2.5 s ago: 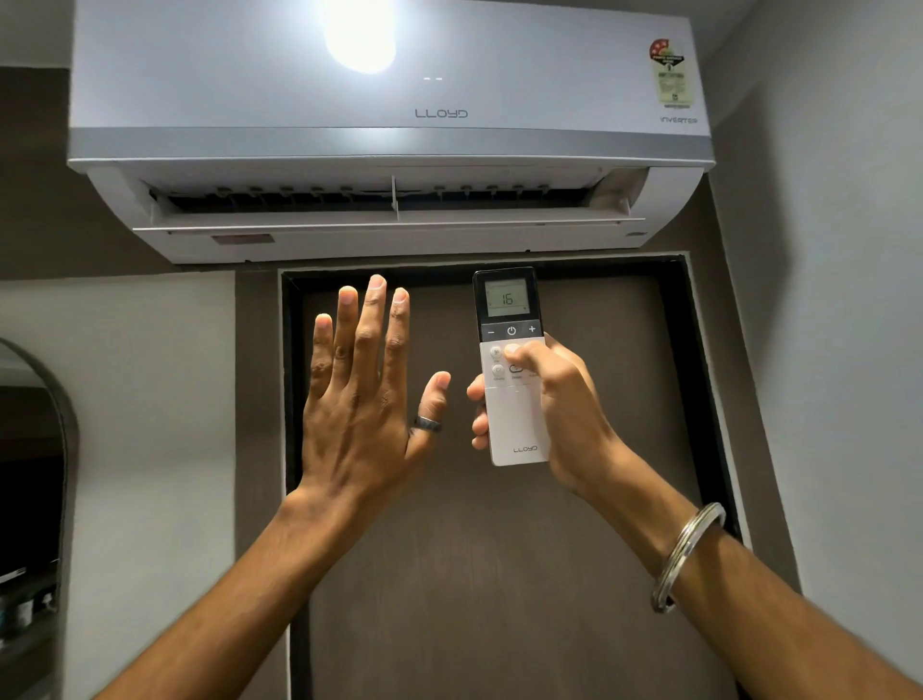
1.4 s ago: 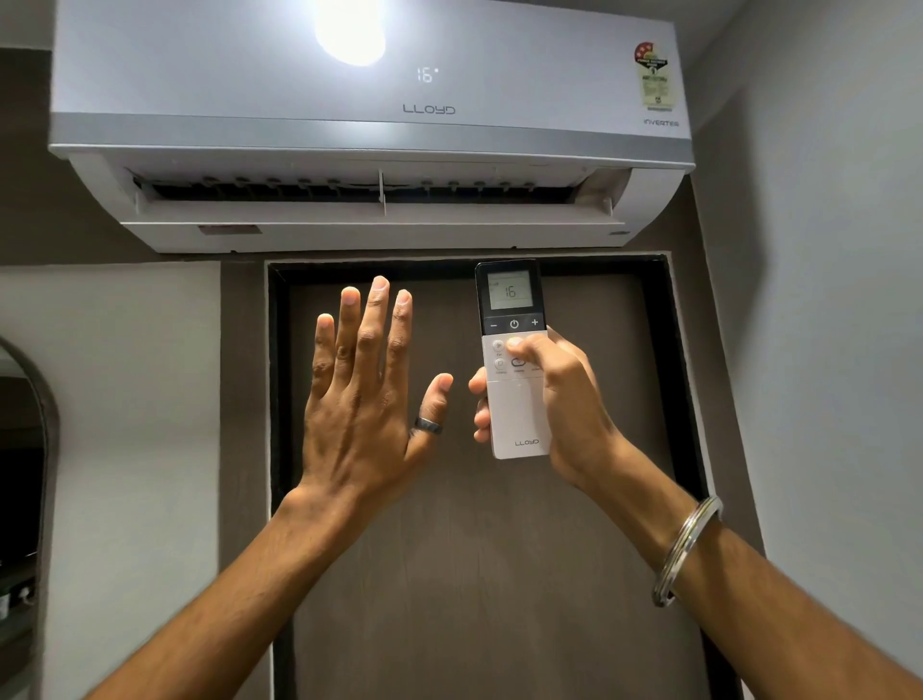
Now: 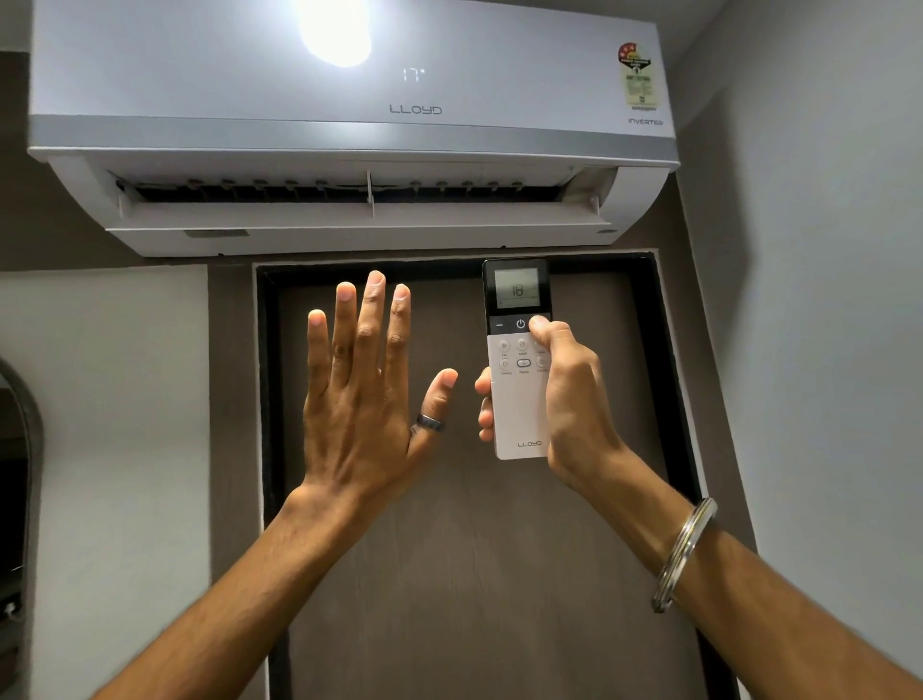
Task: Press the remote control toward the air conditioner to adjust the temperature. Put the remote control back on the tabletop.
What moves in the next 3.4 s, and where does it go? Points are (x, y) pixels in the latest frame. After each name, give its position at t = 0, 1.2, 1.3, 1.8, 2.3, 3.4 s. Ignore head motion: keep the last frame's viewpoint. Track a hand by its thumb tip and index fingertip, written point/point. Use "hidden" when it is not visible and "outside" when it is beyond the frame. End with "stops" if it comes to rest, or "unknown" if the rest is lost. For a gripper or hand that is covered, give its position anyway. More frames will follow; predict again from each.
white and black AC remote control: (521, 359) (508, 361) (510, 362) (517, 366) (556, 415) outside
left hand: (442, 366)/(390, 287) (441, 364)/(390, 289) (441, 362)/(388, 288) (448, 369)/(398, 294) (483, 419)/(431, 350) outside
right hand: (536, 320)/(494, 355) (524, 323)/(487, 355) (523, 324)/(487, 356) (532, 330)/(487, 362) (517, 404)/(542, 397) outside

